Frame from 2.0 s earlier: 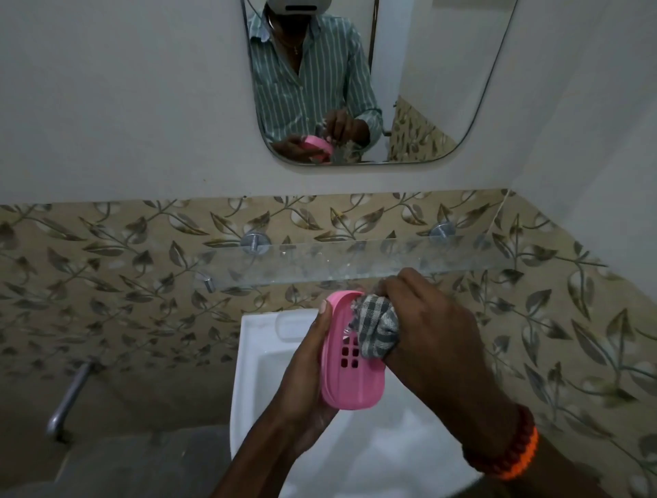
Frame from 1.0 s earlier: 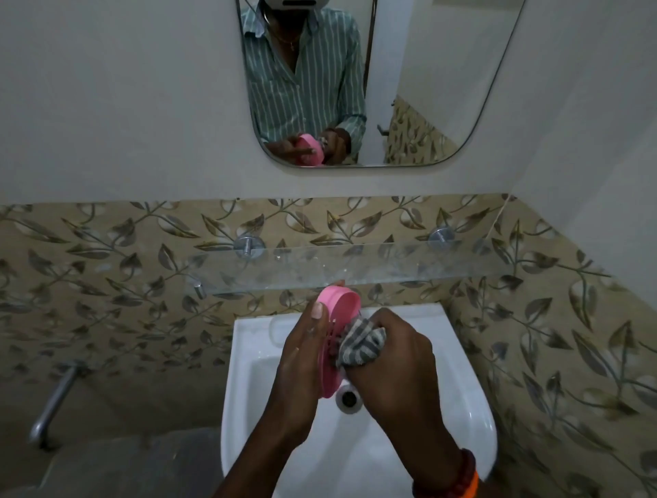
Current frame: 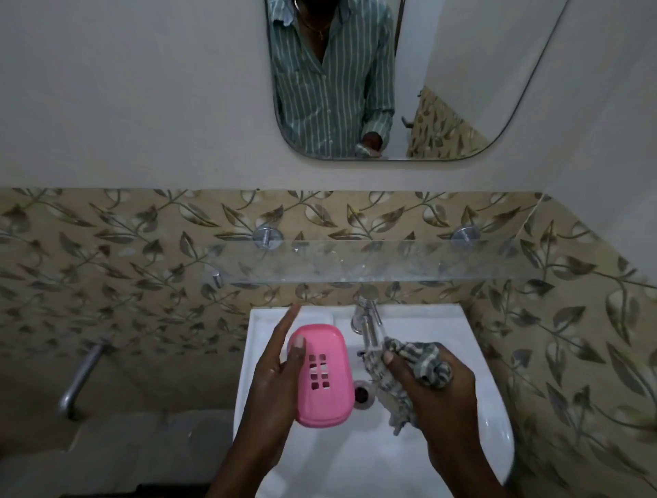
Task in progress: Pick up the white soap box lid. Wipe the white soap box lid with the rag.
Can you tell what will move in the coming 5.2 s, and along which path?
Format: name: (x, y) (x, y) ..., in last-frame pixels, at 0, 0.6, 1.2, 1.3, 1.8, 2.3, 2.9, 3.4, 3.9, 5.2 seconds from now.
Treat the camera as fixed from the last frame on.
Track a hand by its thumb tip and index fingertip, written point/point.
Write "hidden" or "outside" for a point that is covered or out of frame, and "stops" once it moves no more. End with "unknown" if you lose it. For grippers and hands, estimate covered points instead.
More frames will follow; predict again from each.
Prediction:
pink soap box: (321, 375) (275, 438) (257, 441) (255, 424) (301, 411) (356, 396) (356, 360) (343, 338) hidden (366, 322)
white soap box lid: (302, 322) (302, 322) (294, 323) (291, 332) (309, 404) (311, 390) (312, 377) (312, 383) (314, 430) (305, 418)
checkered rag: (408, 372) (318, 365) (312, 356) (317, 364) (366, 425) (385, 363) (316, 434) (315, 416) (316, 378) (294, 355)
left hand: (303, 338)/(300, 308) (283, 417)/(284, 411) (267, 424)/(269, 414) (257, 408)/(266, 404) (309, 339)/(341, 371) (300, 337)/(338, 357) (302, 332)/(343, 356) (299, 331)/(333, 347) (301, 343)/(347, 353) (292, 333)/(330, 345)
right hand: (388, 355)/(399, 356) (312, 334)/(334, 347) (315, 332)/(320, 342) (316, 340)/(321, 353) (345, 383)/(364, 382) (363, 356)/(371, 346) (310, 420)/(298, 402) (314, 406)/(324, 379) (323, 377)/(328, 358) (301, 386)/(308, 363)

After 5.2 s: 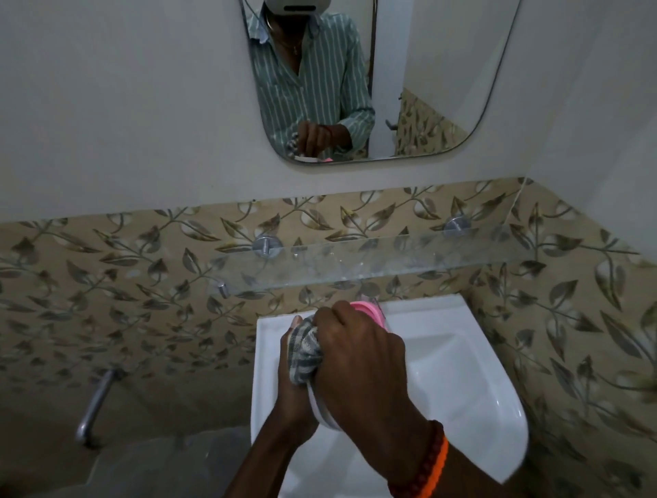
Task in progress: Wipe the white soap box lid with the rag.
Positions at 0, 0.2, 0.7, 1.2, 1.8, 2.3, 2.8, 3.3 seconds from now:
pink soap box: (370, 313) (336, 310) (359, 380) (335, 337) (338, 333) (352, 339) (350, 328) (358, 345)
white soap box lid: (320, 402) (316, 392) (326, 396) (330, 403) (338, 377) (356, 374) (380, 351) (387, 376)
checkered rag: (304, 350) (324, 357) (381, 349) (382, 365) (359, 384) (386, 387) (412, 361) (432, 365)
left hand: (301, 332)/(337, 337) (317, 319)/(333, 320) (325, 324)/(357, 316) (329, 382)/(365, 345) (365, 368)/(368, 338) (379, 377)/(382, 337) (387, 354)/(371, 312) (392, 378)/(386, 338)
right hand: (314, 379)/(319, 356) (330, 381)/(339, 346) (371, 353)/(365, 298) (370, 366)/(358, 341) (358, 363)/(354, 338) (385, 363)/(385, 336) (420, 344)/(420, 316) (422, 346)/(417, 341)

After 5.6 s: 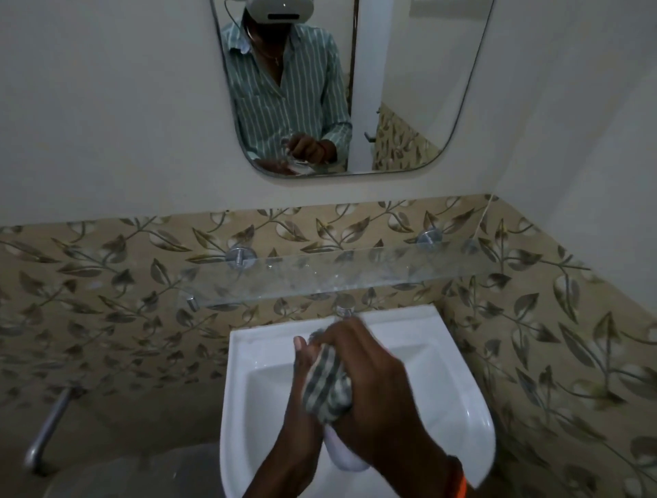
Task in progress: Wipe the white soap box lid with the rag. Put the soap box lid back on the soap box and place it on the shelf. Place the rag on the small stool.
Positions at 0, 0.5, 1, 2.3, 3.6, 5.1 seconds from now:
pink soap box: hidden hidden (316, 370) (312, 356) (353, 269) hidden
white soap box lid: hidden (325, 376) (360, 360) (333, 343) (349, 247) hidden
checkered rag: hidden (361, 418) (400, 383) (394, 366) (398, 236) outside

